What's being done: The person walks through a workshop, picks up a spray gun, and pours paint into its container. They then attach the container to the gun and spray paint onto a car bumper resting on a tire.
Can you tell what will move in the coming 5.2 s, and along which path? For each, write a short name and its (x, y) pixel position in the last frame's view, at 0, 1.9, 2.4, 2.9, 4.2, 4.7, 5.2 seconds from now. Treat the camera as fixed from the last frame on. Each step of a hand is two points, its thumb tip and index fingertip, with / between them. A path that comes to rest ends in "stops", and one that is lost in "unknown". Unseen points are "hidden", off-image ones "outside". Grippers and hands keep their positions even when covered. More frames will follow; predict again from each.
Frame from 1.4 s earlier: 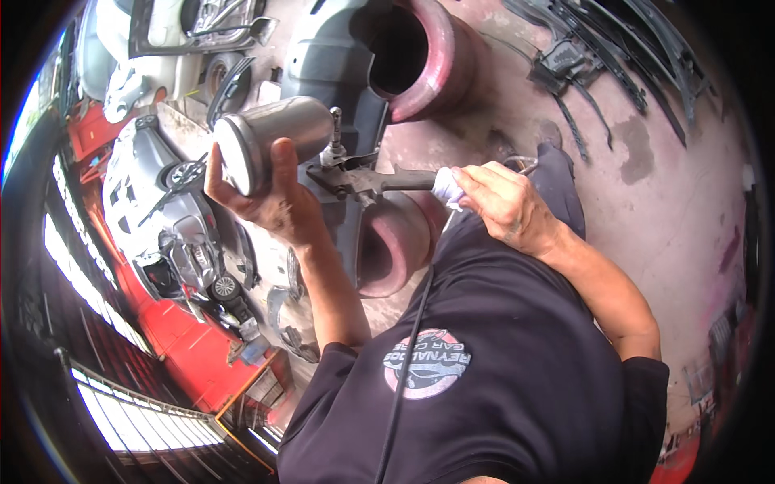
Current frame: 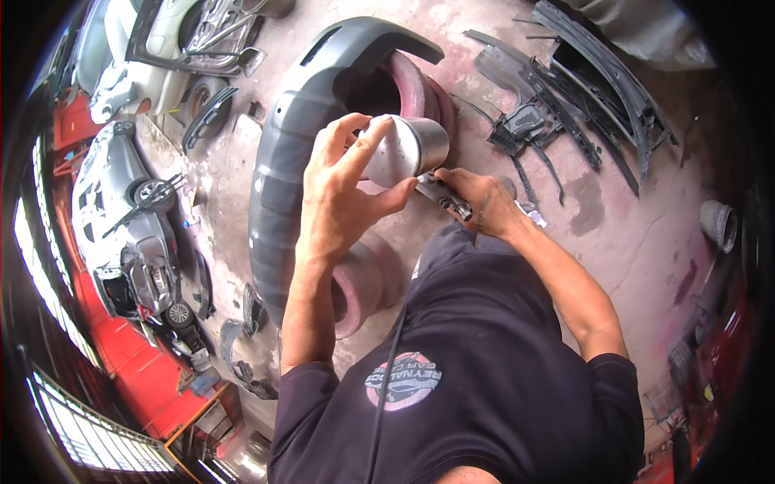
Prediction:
metal spray gun with paint cup: (418, 160) (451, 163) (451, 169) (511, 77) (501, 78) (514, 70) (496, 66)
left hand: (401, 183)/(391, 119) (452, 188)/(435, 136) (457, 194)/(434, 144) (468, 238)/(463, 221) (508, 133)/(510, 131) (479, 215)/(476, 206) (474, 245)/(461, 233)
right hand: (454, 206)/(441, 171) (479, 211)/(464, 171) (475, 220)/(465, 184) (508, 116)/(512, 103) (491, 110)/(491, 99) (502, 91)/(503, 90) (489, 93)/(487, 91)

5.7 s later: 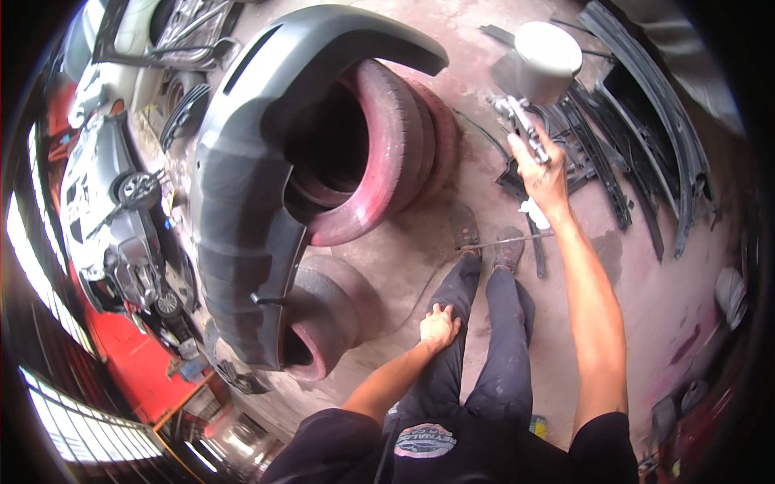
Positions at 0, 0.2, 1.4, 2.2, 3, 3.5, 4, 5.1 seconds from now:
metal spray gun with paint cup: (535, 90) (483, 114) (265, 170) (210, 19) outside (520, 41) (332, 184) (330, 293)
left hand: (458, 321)/(450, 308) (461, 320)/(452, 307) (468, 347)/(465, 329) (445, 326)/(445, 312) (449, 340)/(447, 320) (459, 350)/(456, 327) (464, 360)/(466, 340) outside
right hand: (512, 140)/(517, 126) (469, 182)/(476, 158) (309, 248)/(297, 214) (230, 69)/(245, 49) outside/(425, 7) (498, 71)/(509, 73) (353, 250)/(351, 228) (342, 318)/(353, 308)

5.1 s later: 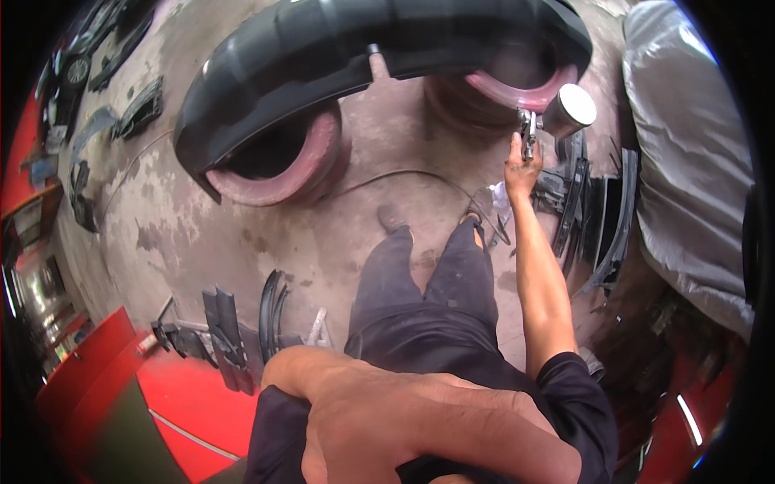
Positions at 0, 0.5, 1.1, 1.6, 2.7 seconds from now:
metal spray gun with paint cup: (551, 119) (331, 127) (307, 104) (585, 68) (192, 100)
left hand: outside outside outside outside (283, 263)/(285, 260)
right hand: (516, 135)/(519, 138) (328, 174)/(331, 160) (311, 153)/(318, 148) (548, 93)/(550, 98) (203, 148)/(213, 138)

